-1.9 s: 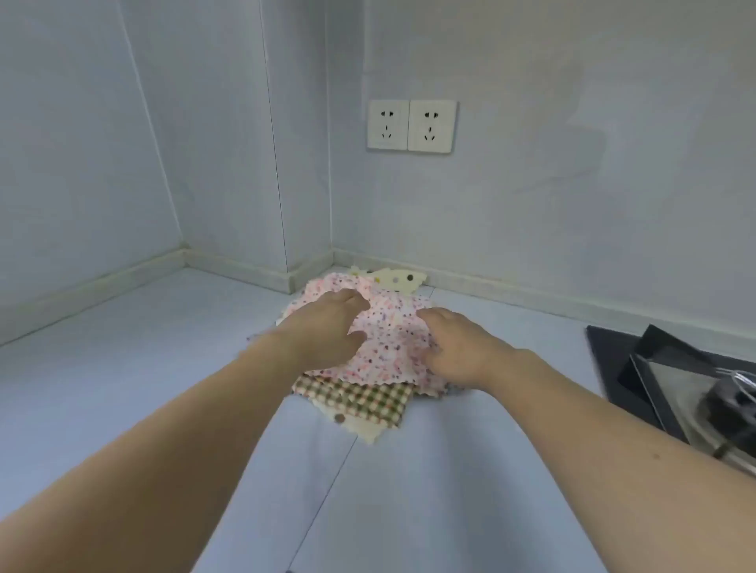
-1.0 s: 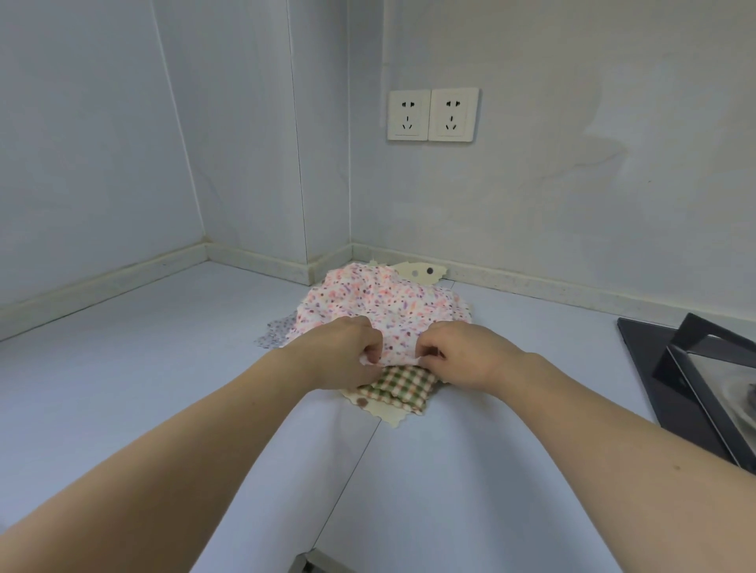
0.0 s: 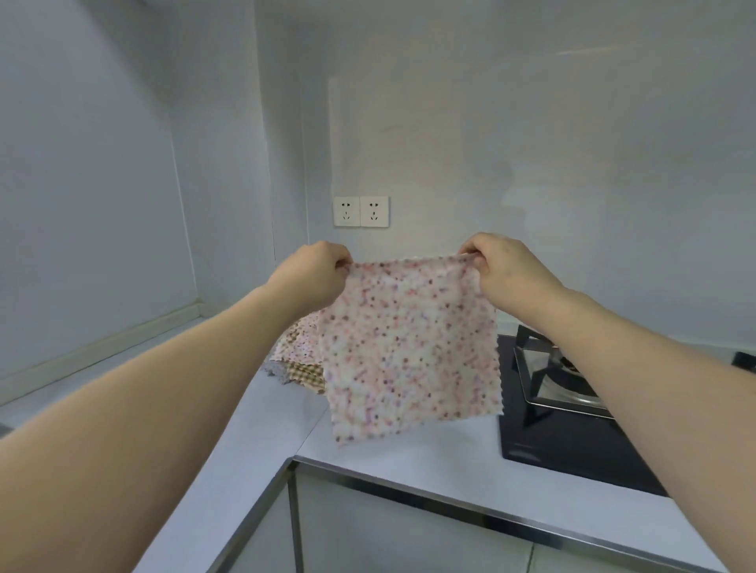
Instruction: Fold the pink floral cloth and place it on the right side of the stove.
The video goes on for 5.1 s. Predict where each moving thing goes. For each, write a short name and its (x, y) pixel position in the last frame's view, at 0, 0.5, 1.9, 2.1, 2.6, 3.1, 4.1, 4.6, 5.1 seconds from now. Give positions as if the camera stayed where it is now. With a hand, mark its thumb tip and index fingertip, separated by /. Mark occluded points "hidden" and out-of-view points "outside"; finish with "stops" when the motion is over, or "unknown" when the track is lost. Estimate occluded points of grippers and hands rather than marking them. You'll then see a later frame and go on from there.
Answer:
pink floral cloth: (410, 345) (399, 408) (397, 434) (393, 426) (400, 435) (408, 434) (453, 444) (424, 440) (433, 418)
left hand: (341, 263)/(349, 270) (347, 336)/(356, 341) (349, 445)/(351, 450) (334, 422)/(344, 421) (357, 419)/(351, 418) (355, 395)/(352, 400) (373, 416)/(362, 419) (361, 387)/(372, 393) (434, 421)/(423, 401)
right hand: (477, 254)/(460, 254) (454, 337)/(441, 339) (455, 452)/(438, 439) (455, 451)/(445, 433) (453, 428)/(455, 432) (468, 401)/(476, 409) (511, 389)/(510, 395) (488, 387)/(486, 391) (468, 394)/(463, 382)

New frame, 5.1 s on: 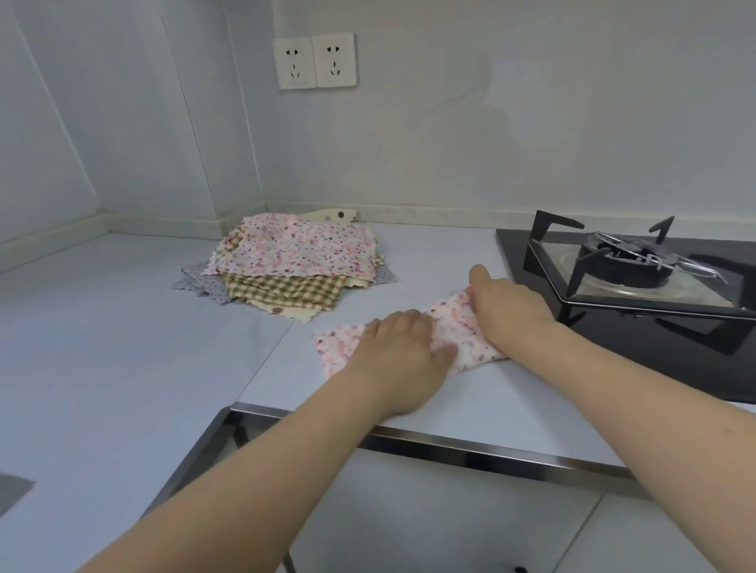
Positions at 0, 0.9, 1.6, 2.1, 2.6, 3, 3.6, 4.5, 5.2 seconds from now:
pink floral cloth: (439, 333) (395, 350) (411, 383) (406, 377) (429, 346) (442, 351) (427, 351) (443, 319) (445, 313)
left hand: (446, 336)/(425, 310) (351, 362)/(349, 332) (308, 407)/(329, 393) (352, 335)/(345, 360) (387, 304)/(384, 304) (417, 314)/(417, 303) (419, 327)/(382, 319) (414, 269)/(411, 263) (406, 267)/(398, 271)
right hand: (486, 298)/(477, 282) (432, 327)/(443, 296) (437, 458)/(439, 464) (453, 350)/(443, 352) (465, 315)/(458, 315) (464, 318)/(464, 311) (460, 315)/(471, 324) (486, 272)/(473, 296) (480, 270)/(479, 288)

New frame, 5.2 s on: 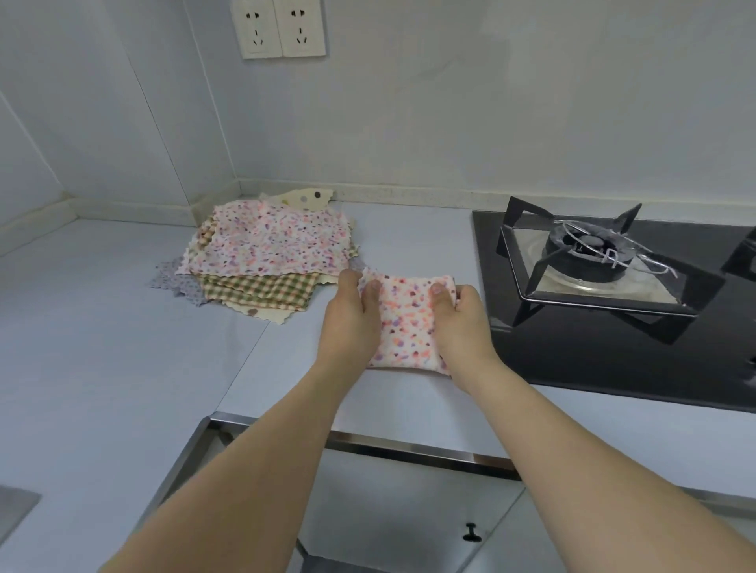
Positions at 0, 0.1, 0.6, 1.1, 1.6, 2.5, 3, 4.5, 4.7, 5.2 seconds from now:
pink floral cloth: (406, 323) (429, 298) (741, 57) outside outside outside outside hidden hidden hidden
left hand: (371, 278)/(365, 278) (391, 247)/(379, 243) outside/(630, 17) outside outside outside outside (381, 144)/(379, 144) (289, 194)/(301, 197) (280, 269)/(281, 273)
right hand: (441, 280)/(441, 294) (466, 253)/(464, 268) outside outside outside outside outside (482, 129)/(466, 120) (390, 169)/(379, 171) (316, 281)/(320, 270)

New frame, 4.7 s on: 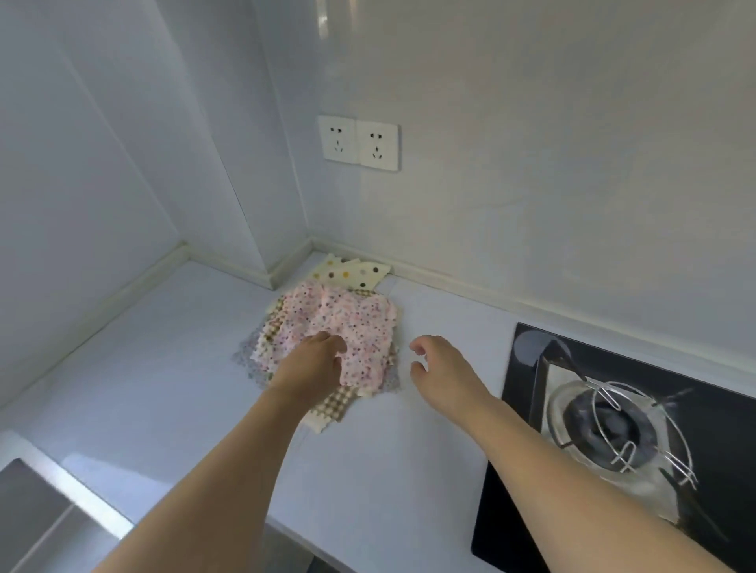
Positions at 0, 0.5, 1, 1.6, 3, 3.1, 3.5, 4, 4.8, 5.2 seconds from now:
pink floral cloth: (337, 328) (329, 331) (331, 327) (355, 514) (377, 488) (378, 486) (377, 485) (375, 499) (389, 527) (391, 523)
left hand: (334, 354)/(345, 345) (325, 376)/(326, 378) (332, 352)/(335, 346) (269, 502)/(286, 480) (317, 532)/(330, 502) (317, 517)/(327, 499) (315, 527)/(327, 505) (322, 531)/(321, 518) (310, 528)/(319, 530) (313, 522)/(307, 526)
right hand: (417, 361)/(411, 346) (351, 392)/(357, 378) (370, 353)/(368, 352) outside/(419, 559) (423, 546)/(409, 535) (418, 546)/(406, 532) (418, 539)/(407, 516) (419, 530)/(416, 527) (443, 555)/(441, 550) (456, 539)/(446, 543)

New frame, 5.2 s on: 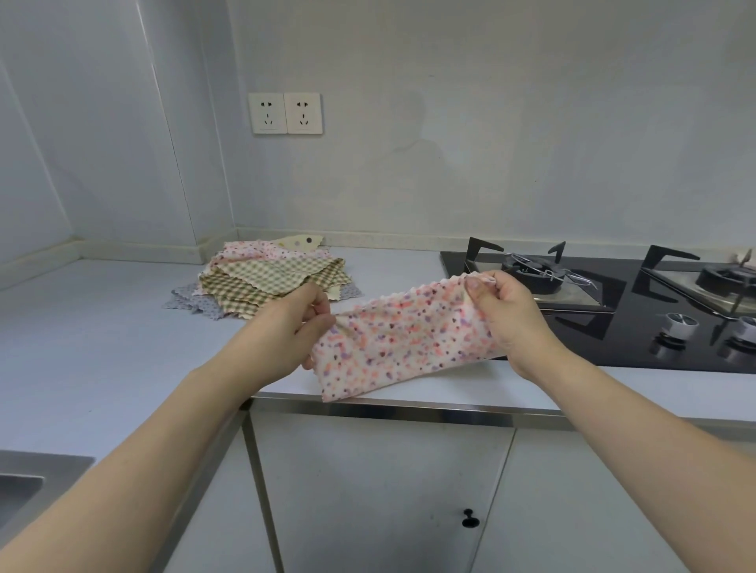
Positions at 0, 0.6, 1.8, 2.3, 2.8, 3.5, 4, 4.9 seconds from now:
pink floral cloth: (404, 337) (372, 341) (363, 345) (361, 342) (354, 355) (376, 344) (374, 353) (372, 351)
left hand: (332, 314)/(326, 319) (297, 315)/(295, 320) (333, 328)/(322, 323) (306, 341)/(328, 332) (287, 397)/(307, 389) (348, 305)/(348, 318) (358, 324)/(344, 328) (346, 329)/(331, 340)
right hand: (469, 275)/(462, 285) (416, 278)/(423, 291) (387, 331)/(398, 309) (396, 317)/(401, 290) (366, 411)/(367, 403) (413, 314)/(415, 327) (411, 322)/(407, 315) (381, 358)/(386, 325)

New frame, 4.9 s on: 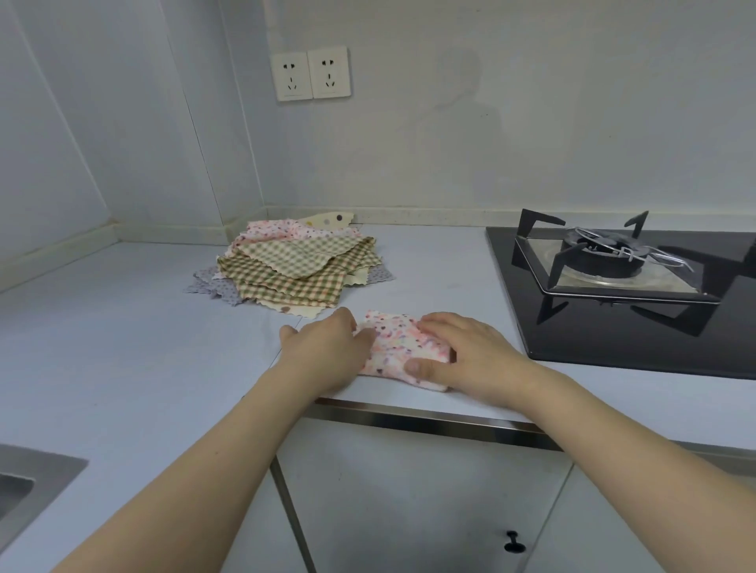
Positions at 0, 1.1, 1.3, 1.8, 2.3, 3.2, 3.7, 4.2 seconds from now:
pink floral cloth: (398, 346) (462, 343) (472, 320) (471, 212) (725, 48) outside outside outside
left hand: (368, 321)/(352, 331) (405, 298)/(412, 302) (417, 264)/(418, 272) (431, 206)/(427, 222) (619, 94)/(608, 120) outside outside outside
right hand: (408, 357)/(416, 315) (491, 300)/(474, 307) (506, 268)/(484, 277) (508, 207)/(497, 227) (741, 87)/(711, 121) outside outside outside

